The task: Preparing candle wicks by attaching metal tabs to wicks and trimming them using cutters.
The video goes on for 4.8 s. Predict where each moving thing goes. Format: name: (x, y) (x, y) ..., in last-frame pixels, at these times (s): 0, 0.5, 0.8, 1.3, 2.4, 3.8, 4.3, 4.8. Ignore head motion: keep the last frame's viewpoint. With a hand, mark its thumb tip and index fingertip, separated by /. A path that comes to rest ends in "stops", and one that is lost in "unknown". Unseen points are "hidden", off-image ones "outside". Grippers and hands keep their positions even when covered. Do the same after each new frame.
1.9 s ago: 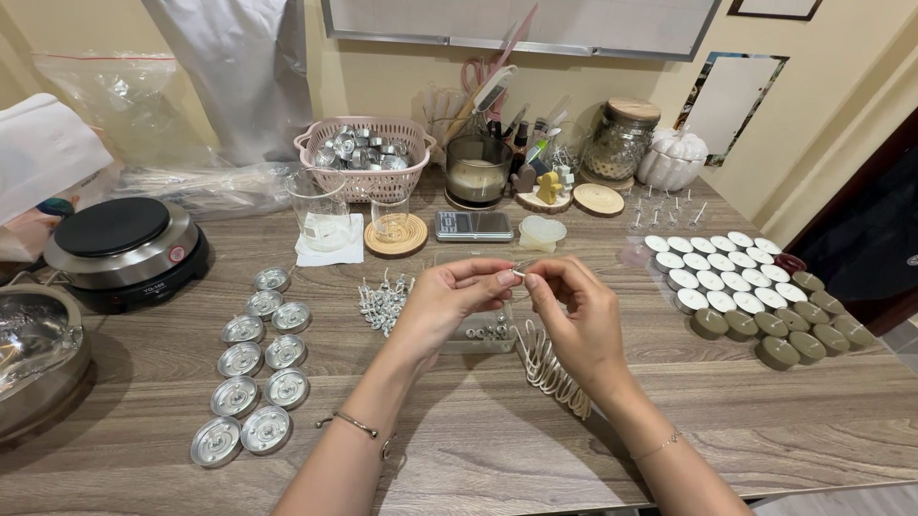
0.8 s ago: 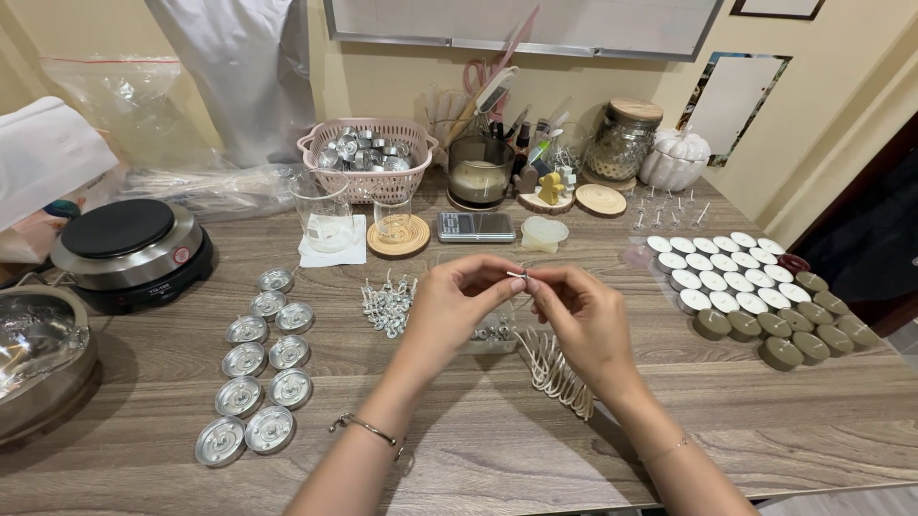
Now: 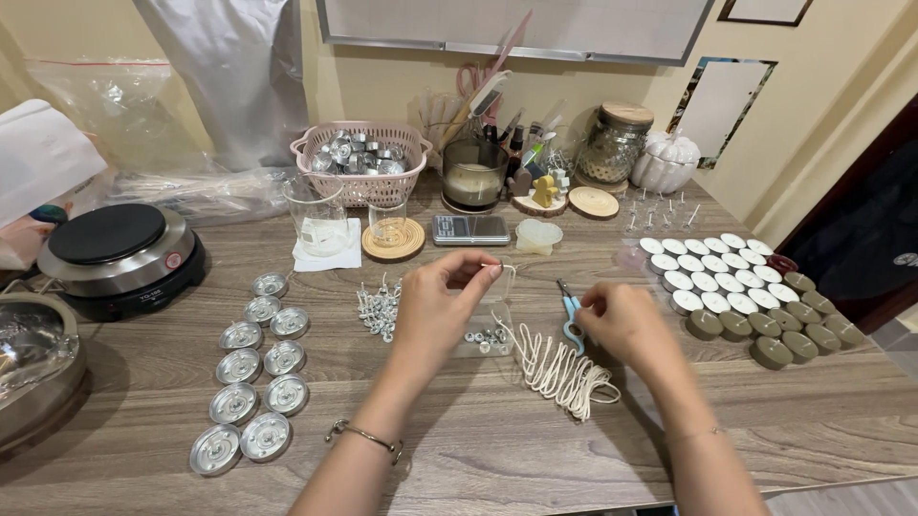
light blue cutters: (572, 312) (576, 275) (532, 302) (519, 304) (539, 297) hidden hidden hidden
small metal wick tab: (501, 265) (499, 259) (488, 249) (493, 251) (449, 245) hidden hidden hidden
small metal wick tab: hidden hidden hidden hidden hidden (485, 284) (514, 270) (518, 276)
left hand: (495, 271)/(499, 269) (494, 267)/(496, 261) (484, 257)/(487, 250) (487, 259)/(490, 252) (447, 249)/(448, 248) (484, 281)/(480, 280) (502, 270)/(513, 268) (511, 275)/(517, 273)
right hand: (576, 314)/(582, 308) (574, 294)/(580, 272) (535, 323)/(508, 308) (522, 321)/(488, 303) (534, 315)/(499, 298) (526, 287)/(522, 287) (535, 281)/(529, 269) (530, 288)/(523, 277)

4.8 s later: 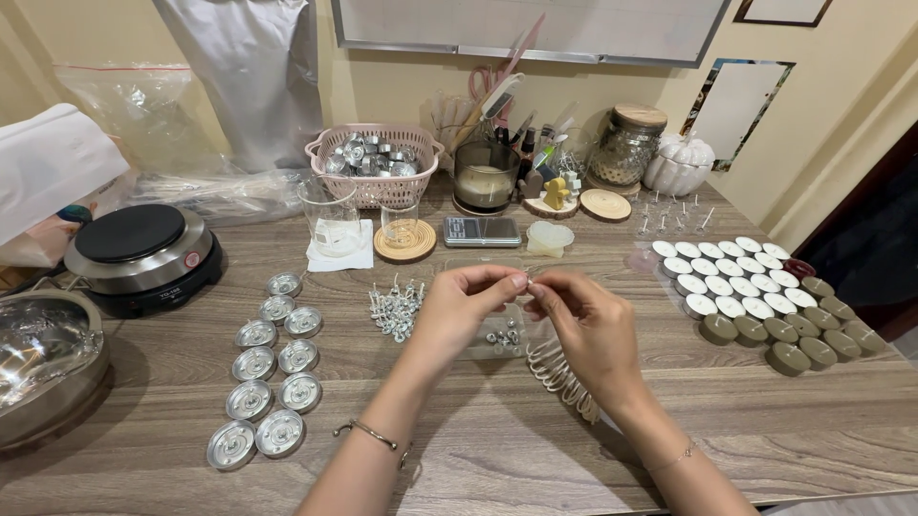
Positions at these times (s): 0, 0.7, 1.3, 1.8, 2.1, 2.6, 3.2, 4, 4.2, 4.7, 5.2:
bundle of white wick cord: (558, 376) (562, 377) (565, 374) (564, 373) (562, 375) (568, 385) (582, 402) stops
left hand: (519, 280)/(526, 278) (528, 287)/(526, 280) (532, 289)/(536, 282) (533, 297)/(537, 286) (530, 288)/(531, 280) (532, 289)/(535, 276) (536, 292)/(538, 282) (528, 288)/(527, 290) (527, 288)/(528, 293) (521, 279)/(528, 287) (523, 298)/(532, 288)
right hand: (539, 293)/(532, 282) (540, 296)/(540, 283) (547, 290)/(559, 270) (545, 292)/(553, 273) (542, 292)/(544, 265) (544, 293)/(536, 283) stops

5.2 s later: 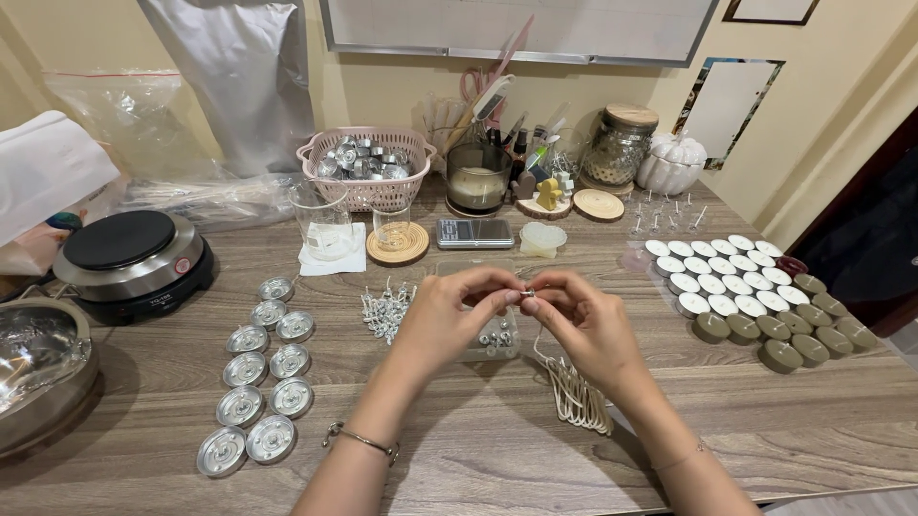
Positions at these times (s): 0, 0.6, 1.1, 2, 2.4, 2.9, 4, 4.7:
light blue cutters: hidden hidden hidden (564, 278) (513, 310) (510, 303) (532, 305) (574, 313)
bundle of white wick cord: (575, 394) (576, 393) (576, 392) (571, 384) (566, 386) (564, 381) stops
small metal wick tab: (526, 294) (525, 294) (526, 294) (485, 258) (469, 249) (489, 253) (460, 251) hidden
left hand: (513, 297)/(522, 288) (515, 297)/(520, 288) (518, 305)/(523, 290) (481, 265)/(482, 260) (464, 254)/(467, 250) (483, 260)/(485, 254) (455, 255)/(458, 254) (464, 313)/(463, 309)
right hand: (532, 306)/(526, 286) (532, 302)/(525, 288) (530, 305)/(525, 288) (563, 290)/(566, 283) (523, 328)/(495, 321) (515, 314)/(491, 310) (529, 324)/(498, 300) (573, 326)/(579, 310)

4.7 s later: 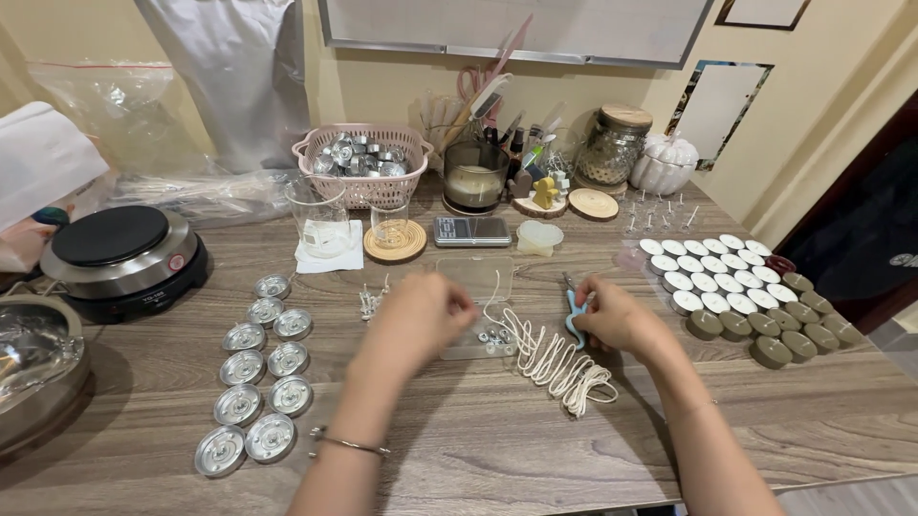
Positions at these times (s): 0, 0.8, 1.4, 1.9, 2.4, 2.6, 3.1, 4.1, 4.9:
left hand: (469, 307)/(467, 303) (488, 323)/(489, 322) (504, 277)/(508, 268) (511, 280)/(518, 270) (521, 290)/(525, 278) (518, 290)/(521, 278) (521, 289)/(520, 281) (516, 289)/(517, 286) (509, 278)/(511, 275)
right hand: (575, 321)/(581, 305) (572, 247)/(556, 239) (521, 290)/(519, 284) (529, 285)/(529, 281) (532, 283)/(522, 287) (528, 283)/(517, 290) (527, 285)/(524, 291) (530, 289)/(522, 285) (579, 319)/(589, 311)

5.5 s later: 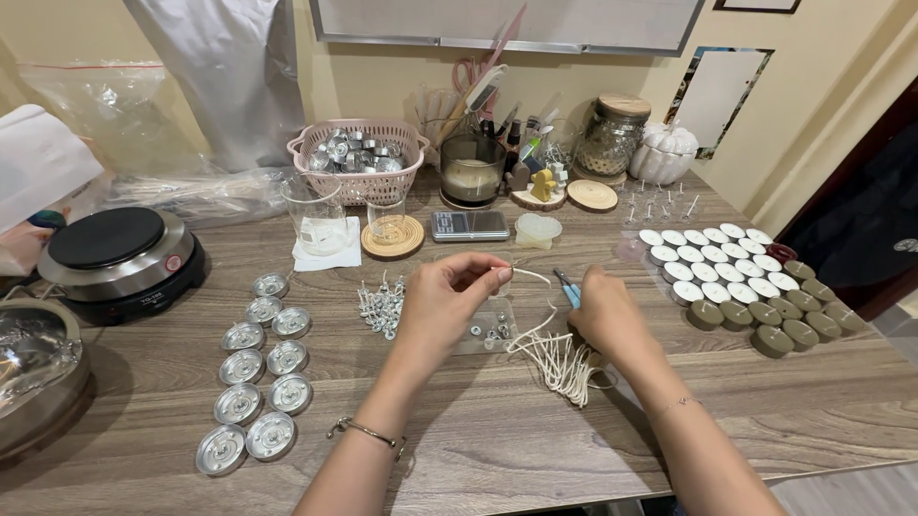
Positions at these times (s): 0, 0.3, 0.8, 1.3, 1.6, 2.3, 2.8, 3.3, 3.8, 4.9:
light blue cutters: (572, 294) (581, 260) (525, 315) (533, 303) (534, 310) (586, 296) (578, 303) (576, 291) stops
bundle of white wick cord: (559, 364) (571, 366) (569, 381) (570, 381) (570, 380) (565, 362) (565, 362) (564, 370) (567, 365) (554, 368)
small metal wick tab: (511, 268) (501, 261) (488, 254) (499, 260) (497, 257) hidden hidden hidden hidden hidden
left hand: (506, 275)/(509, 271) (494, 267)/(496, 264) (484, 259)/(484, 256) (494, 267)/(494, 262) (491, 264)/(490, 260) (397, 297)/(397, 297) (454, 283)/(447, 281) (473, 330)/(470, 326) (493, 268)/(501, 267) (514, 275)/(518, 265)
right hand: (576, 314)/(596, 278) (582, 274)/(576, 263) (523, 342)/(509, 318) (526, 319)/(496, 313) (524, 318)/(495, 309) (582, 315)/(599, 287) (576, 303)/(580, 308) (518, 304)/(521, 307) (538, 285)/(517, 281) (530, 278)/(521, 276)

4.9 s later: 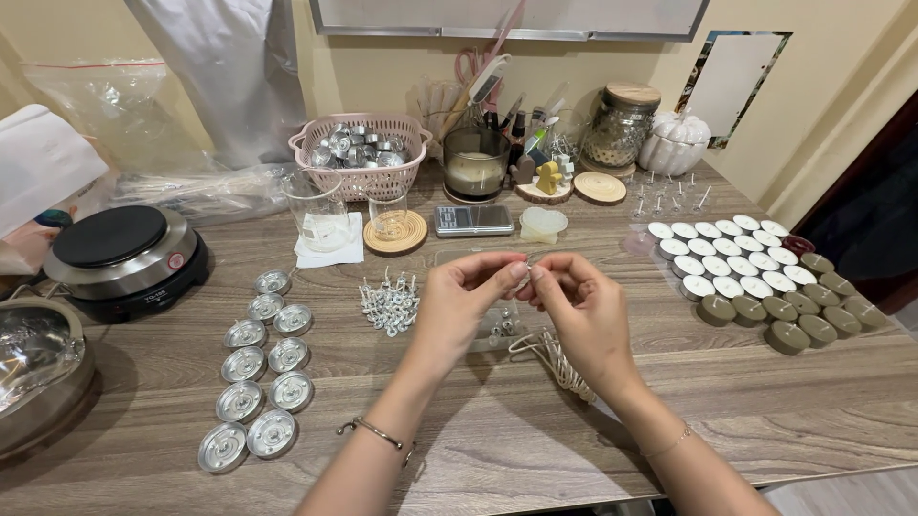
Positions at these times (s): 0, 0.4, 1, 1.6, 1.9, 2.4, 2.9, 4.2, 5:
light blue cutters: (585, 289) (585, 289) (585, 289) (585, 289) (585, 289) (588, 301) (563, 298) (557, 286) (584, 305)
small metal wick tab: (528, 267) (532, 268) (534, 269) (527, 276) (531, 277) (517, 268) (502, 260) (427, 242) hidden
left hand: (520, 271)/(525, 260) (522, 273)/(529, 263) (527, 275)/(531, 261) (523, 282)/(523, 269) (524, 288)/(524, 274) (512, 279)/(510, 269) (498, 270)/(496, 263) (426, 244)/(425, 240) (458, 285)/(451, 279)
right hand: (537, 273)/(528, 271) (543, 271)/(532, 270) (540, 272)/(528, 271) (586, 259)/(573, 256) (546, 287)/(536, 289) (589, 320)/(603, 304) (577, 315)/(554, 291) (552, 309)/(528, 288) (586, 317)/(594, 314)

